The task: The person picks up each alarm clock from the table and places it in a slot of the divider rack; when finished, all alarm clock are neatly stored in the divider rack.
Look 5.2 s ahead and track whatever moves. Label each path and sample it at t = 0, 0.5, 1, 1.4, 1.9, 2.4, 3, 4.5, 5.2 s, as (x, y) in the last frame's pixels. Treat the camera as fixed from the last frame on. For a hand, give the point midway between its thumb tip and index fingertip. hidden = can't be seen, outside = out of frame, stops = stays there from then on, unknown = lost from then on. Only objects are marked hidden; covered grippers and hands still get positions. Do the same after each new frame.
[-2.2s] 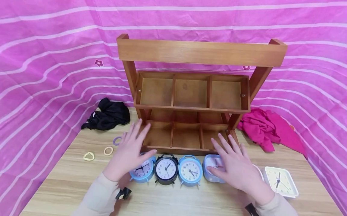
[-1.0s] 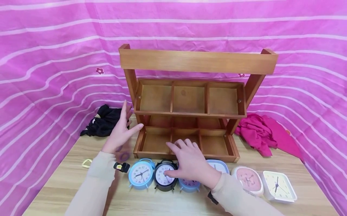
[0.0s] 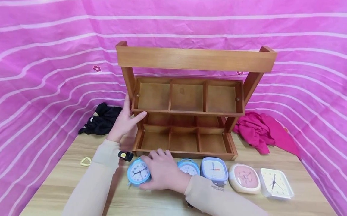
round light blue alarm clock: (139, 172) (139, 172) (139, 172) (138, 172) (138, 165) (145, 152) (151, 140) stops
right hand: (137, 173) (135, 174) (135, 174) (134, 174) (133, 167) (141, 153) (147, 141) (150, 138) (151, 139)

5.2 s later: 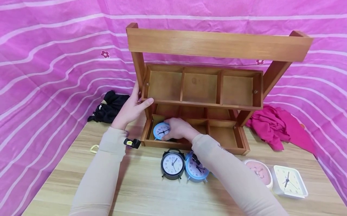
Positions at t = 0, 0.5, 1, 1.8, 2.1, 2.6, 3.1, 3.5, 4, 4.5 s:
right hand: (160, 131) (160, 131) (159, 127) (164, 139) (166, 152) (167, 164) stops

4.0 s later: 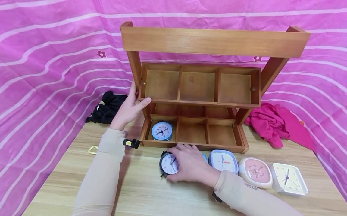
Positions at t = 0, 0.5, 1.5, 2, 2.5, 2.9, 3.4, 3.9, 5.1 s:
round black alarm clock: (171, 164) (171, 163) (171, 159) (173, 154) (178, 146) (185, 137) (189, 131) stops
right hand: (165, 165) (165, 164) (164, 161) (166, 155) (173, 147) (179, 138) (185, 132) (187, 130) (187, 132)

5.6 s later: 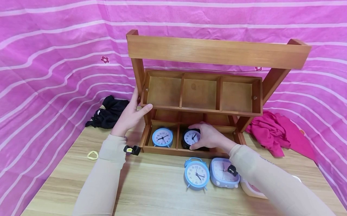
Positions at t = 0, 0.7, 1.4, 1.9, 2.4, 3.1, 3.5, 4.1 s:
right hand: (187, 139) (188, 140) (188, 140) (186, 136) (184, 152) (190, 180) stops

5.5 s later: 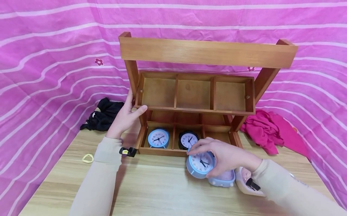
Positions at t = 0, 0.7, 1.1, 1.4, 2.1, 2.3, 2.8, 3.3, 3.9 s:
round light blue alarm clock: (201, 163) (213, 142) (219, 140) (220, 140) (219, 142) stops
right hand: (195, 168) (210, 146) (214, 143) (216, 142) (214, 144) (214, 144) (214, 144) stops

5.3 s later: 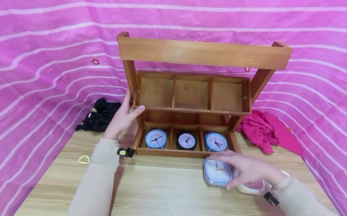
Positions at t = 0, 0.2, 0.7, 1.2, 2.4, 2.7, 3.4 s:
square lavender-blue alarm clock: (218, 172) (216, 174) (214, 177) (213, 173) (194, 119) (182, 106) (163, 95)
right hand: (216, 175) (212, 177) (210, 182) (210, 180) (188, 126) (175, 112) (156, 99)

